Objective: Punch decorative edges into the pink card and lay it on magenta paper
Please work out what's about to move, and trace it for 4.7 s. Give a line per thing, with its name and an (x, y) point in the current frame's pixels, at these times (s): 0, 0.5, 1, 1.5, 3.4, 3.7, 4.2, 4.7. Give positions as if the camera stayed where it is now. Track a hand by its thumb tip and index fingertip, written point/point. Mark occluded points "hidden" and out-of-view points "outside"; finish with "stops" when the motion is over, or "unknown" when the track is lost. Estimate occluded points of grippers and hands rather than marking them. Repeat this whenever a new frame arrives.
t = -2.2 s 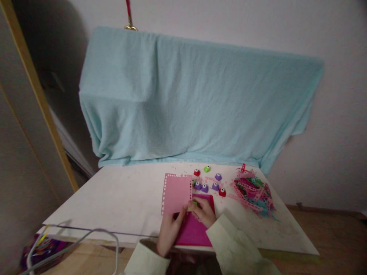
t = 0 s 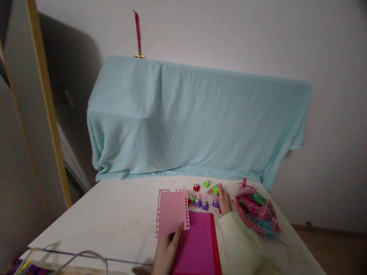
green craft punch: (216, 190) (216, 189) (206, 194) stops
red craft punch: (223, 211) (223, 211) (223, 211) (223, 211) (234, 205) (234, 202) (215, 222) (199, 226)
left hand: (183, 224)/(184, 225) (182, 224)/(184, 228) (181, 223)/(184, 229) (180, 223)/(182, 225) (182, 225)/(183, 232) (182, 225)/(183, 229) (181, 224)/(183, 229) (184, 227)/(184, 225)
right hand: (219, 186)/(210, 194) (218, 185)/(216, 193) (204, 197)/(205, 192) (220, 192)/(220, 185) (238, 203)/(231, 202) (234, 203)/(230, 198) (209, 227)/(210, 222) (188, 227)/(190, 230)

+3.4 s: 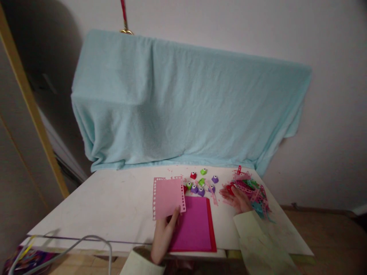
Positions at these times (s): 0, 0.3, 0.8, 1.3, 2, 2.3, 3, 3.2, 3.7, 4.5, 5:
pink card with punched edges: (169, 198) (169, 198) (169, 198) (170, 199) (188, 203) (191, 213) (188, 215) stops
red craft punch: (229, 189) (229, 187) (210, 205) (195, 209) (216, 197) (216, 198) (211, 193) (211, 193) (210, 197) (206, 201) (205, 203)
left hand: (179, 209)/(180, 215) (179, 209)/(180, 212) (178, 208)/(181, 213) (181, 211)/(181, 209) (173, 222)/(174, 239) (189, 189)/(189, 188) (197, 195)/(197, 197) (194, 192)/(196, 196) stops
right hand: (233, 188)/(226, 187) (229, 188)/(226, 184) (205, 210)/(206, 205) (185, 210)/(187, 213) (207, 196)/(208, 199) (208, 200)/(208, 201) (210, 188)/(204, 191) (212, 190)/(208, 187) (210, 191)/(206, 197) (204, 193)/(203, 200) (202, 195)/(203, 204)

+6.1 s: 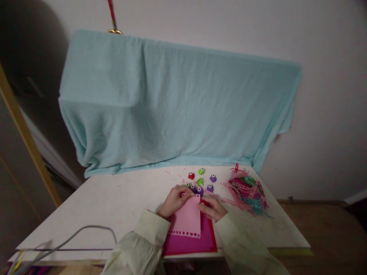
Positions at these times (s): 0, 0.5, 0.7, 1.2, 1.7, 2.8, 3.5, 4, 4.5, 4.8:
red craft punch: (203, 202) (201, 203) (201, 203) (201, 203) (201, 201) (201, 201) (201, 201) (205, 199) (217, 191) (208, 199)
right hand: (198, 206)/(197, 206) (196, 208)/(196, 207) (196, 208)/(198, 210) (196, 208)/(199, 211) (195, 206)/(197, 211) (195, 206)/(199, 211) (194, 205)/(198, 209) (202, 196)/(202, 203) (221, 181)/(214, 195) (207, 194)/(207, 201)

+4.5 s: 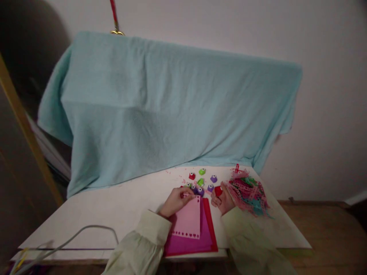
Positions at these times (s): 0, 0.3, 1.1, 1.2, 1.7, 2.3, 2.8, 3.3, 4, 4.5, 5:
red craft punch: (218, 191) (209, 199) (204, 203) (204, 204) (204, 205) (204, 204) (204, 203) (204, 205) (204, 205) (202, 204) (201, 205)
right hand: (222, 182)/(215, 195) (208, 194)/(208, 201) (201, 196)/(201, 207) (201, 196)/(201, 208) (202, 197)/(203, 208) (202, 197)/(202, 208) (204, 193)/(204, 210) (202, 195)/(203, 209) (197, 210)/(199, 212) (195, 208)/(196, 208) (194, 209)/(195, 209)

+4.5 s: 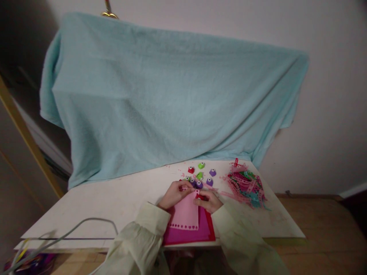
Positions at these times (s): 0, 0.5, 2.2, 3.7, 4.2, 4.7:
pink card with punched edges: (185, 208) (184, 209) (188, 217) (184, 211) stops
left hand: (194, 190)/(194, 190) (194, 190)/(194, 191) (182, 200)/(181, 199) stops

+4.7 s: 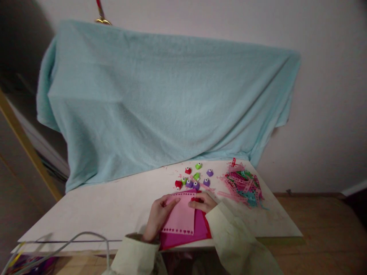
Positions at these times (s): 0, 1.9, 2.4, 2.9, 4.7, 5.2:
pink card with punched edges: (179, 213) (181, 213) (182, 210) (180, 209) (179, 204) (178, 205)
red craft punch: (196, 199) hidden (198, 198) hidden hidden (215, 185)
left hand: (178, 199)/(178, 200) (179, 200)/(179, 201) (180, 201)/(180, 200) (178, 200)/(176, 202) (175, 197)/(175, 197) (174, 197)/(174, 191)

